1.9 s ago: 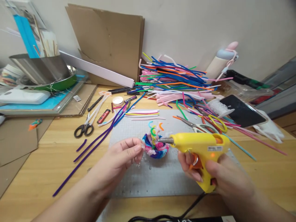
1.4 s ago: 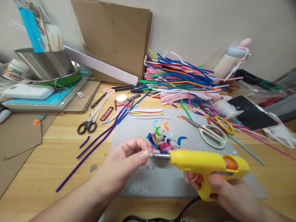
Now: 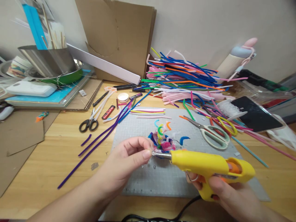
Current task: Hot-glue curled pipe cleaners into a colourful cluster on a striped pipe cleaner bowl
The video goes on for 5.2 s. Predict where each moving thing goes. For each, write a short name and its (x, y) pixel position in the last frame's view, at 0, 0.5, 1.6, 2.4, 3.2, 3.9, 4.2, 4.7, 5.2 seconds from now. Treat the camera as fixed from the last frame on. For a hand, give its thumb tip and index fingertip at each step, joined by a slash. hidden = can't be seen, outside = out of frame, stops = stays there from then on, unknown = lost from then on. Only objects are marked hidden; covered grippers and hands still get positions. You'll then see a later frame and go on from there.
yellow hot glue gun: (210, 169) (210, 169) (210, 166) (269, 137) (195, 134) stops
striped pipe cleaner bowl with colourful curls: (161, 145) (161, 145) (161, 145) (161, 145) (161, 145) (161, 146) (162, 147) (162, 150) (162, 151)
small clear bead: (153, 153) (153, 152) (154, 151) (144, 141) (144, 138) (147, 142) hidden hidden hidden
left hand: (155, 150)/(149, 154) (154, 149)/(148, 153) (154, 149)/(149, 153) (144, 140)/(141, 146) (144, 138)/(141, 141) (150, 141)/(146, 145) (150, 143)/(148, 147) (147, 149)/(149, 149) (151, 150)/(154, 149)
right hand: (206, 179)/(188, 177) (202, 178)/(190, 174) (204, 175)/(189, 174) (260, 130)/(232, 129) (201, 129)/(204, 136) (160, 158)/(173, 120) (162, 161)/(173, 121) (161, 163)/(172, 122) (162, 161)/(171, 124)

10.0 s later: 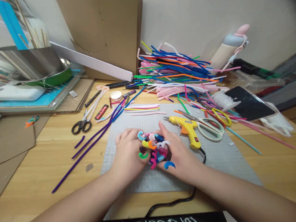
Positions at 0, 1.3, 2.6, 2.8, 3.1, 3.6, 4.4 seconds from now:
striped pipe cleaner bowl with colourful curls: (154, 149) (158, 143) (163, 140) (160, 141) (157, 142) (156, 142) (156, 139)
left hand: (146, 150)/(150, 147) (139, 146)/(138, 146) (140, 136)/(140, 140) (137, 129)/(140, 132) (134, 127)/(141, 124) (130, 140)/(130, 138) (149, 163)/(148, 166)
right hand: (157, 159)/(160, 122) (157, 156)/(170, 116) (162, 156)/(179, 111) (162, 157)/(174, 113) (157, 155)/(166, 116) (160, 155)/(169, 116) (180, 143)/(186, 109)

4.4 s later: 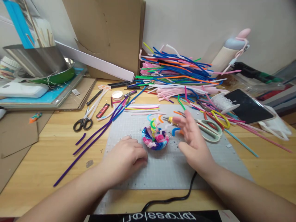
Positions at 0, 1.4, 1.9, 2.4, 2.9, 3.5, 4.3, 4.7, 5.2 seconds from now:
striped pipe cleaner bowl with colourful curls: (155, 138) (156, 143) (152, 144) (154, 142) (156, 142) (152, 141) (149, 137) stops
small clear bead: hidden hidden hidden hidden hidden hidden hidden (162, 171) (156, 174)
left hand: (147, 161)/(146, 164) (146, 151)/(151, 153) (137, 143)/(146, 144) (137, 143)/(146, 136) (143, 147)/(147, 136) (145, 150)/(144, 150) (154, 163)/(157, 158) (168, 175)/(167, 170) (155, 176)/(162, 173)
right hand: (178, 143)/(184, 110) (224, 139)/(219, 148) (178, 132)/(180, 135) (171, 133)/(168, 133) (175, 130)/(175, 133) (177, 129)/(175, 130) (175, 140)/(177, 146) (165, 172)/(161, 172) (191, 128)/(200, 141)

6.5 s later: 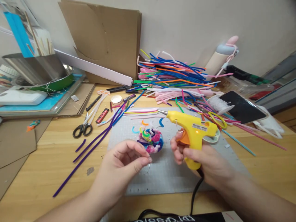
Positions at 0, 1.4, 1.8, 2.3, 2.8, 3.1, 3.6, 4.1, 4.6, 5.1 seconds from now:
yellow hot glue gun: (193, 131) (199, 147) (190, 160) (189, 161) (189, 161) (189, 160) (189, 160) (189, 160) (190, 159) (205, 139)
small clear bead: (150, 160) (142, 155) (144, 156) (145, 157) (145, 157) (145, 156) (145, 156) (145, 155) (146, 155) (140, 150)
left hand: (150, 159)/(146, 155) (140, 155)/(141, 159) (142, 153)/(140, 158) (144, 155)/(142, 161) (143, 156)/(141, 161) (143, 155)/(141, 161) (144, 155)/(141, 160) (143, 155)/(140, 158) (146, 155)/(141, 160) (139, 150)/(136, 153)
right hand: (182, 150)/(178, 138) (199, 161)/(181, 157) (199, 162)/(175, 171) (197, 164)/(180, 177) (196, 165)/(182, 177) (195, 164)/(182, 177) (196, 164)/(176, 175) (195, 164)/(180, 177) (198, 162)/(176, 171) (208, 129)/(194, 149)

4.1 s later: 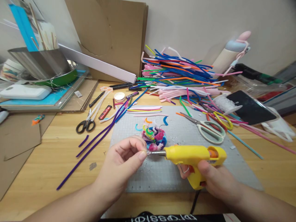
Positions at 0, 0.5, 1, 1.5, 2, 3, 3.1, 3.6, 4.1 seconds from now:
yellow hot glue gun: (196, 159) (197, 159) (214, 138) (193, 126) (187, 126) stops
striped pipe cleaner bowl with colourful curls: (154, 139) (154, 139) (154, 139) (154, 139) (152, 141) (162, 141) (163, 140) (165, 142) (162, 146)
small clear bead: (148, 153) (150, 153) (144, 148) (139, 148) (143, 152) (151, 159) (150, 158) (147, 151) (150, 154)
left hand: (147, 153)/(143, 156) (150, 152)/(145, 158) (143, 148)/(139, 150) (138, 148)/(135, 152) (148, 151)/(144, 156) (149, 156)/(147, 162) (148, 156)/(146, 162) (143, 150)/(143, 156) (145, 154)/(147, 158)
right hand: (201, 164)/(184, 176) (205, 162)/(180, 170) (216, 129)/(200, 148) (188, 126)/(195, 136) (161, 153)/(159, 122) (172, 146)/(167, 138) (173, 147)/(168, 137) (175, 154)/(168, 136) (172, 162)/(164, 126)

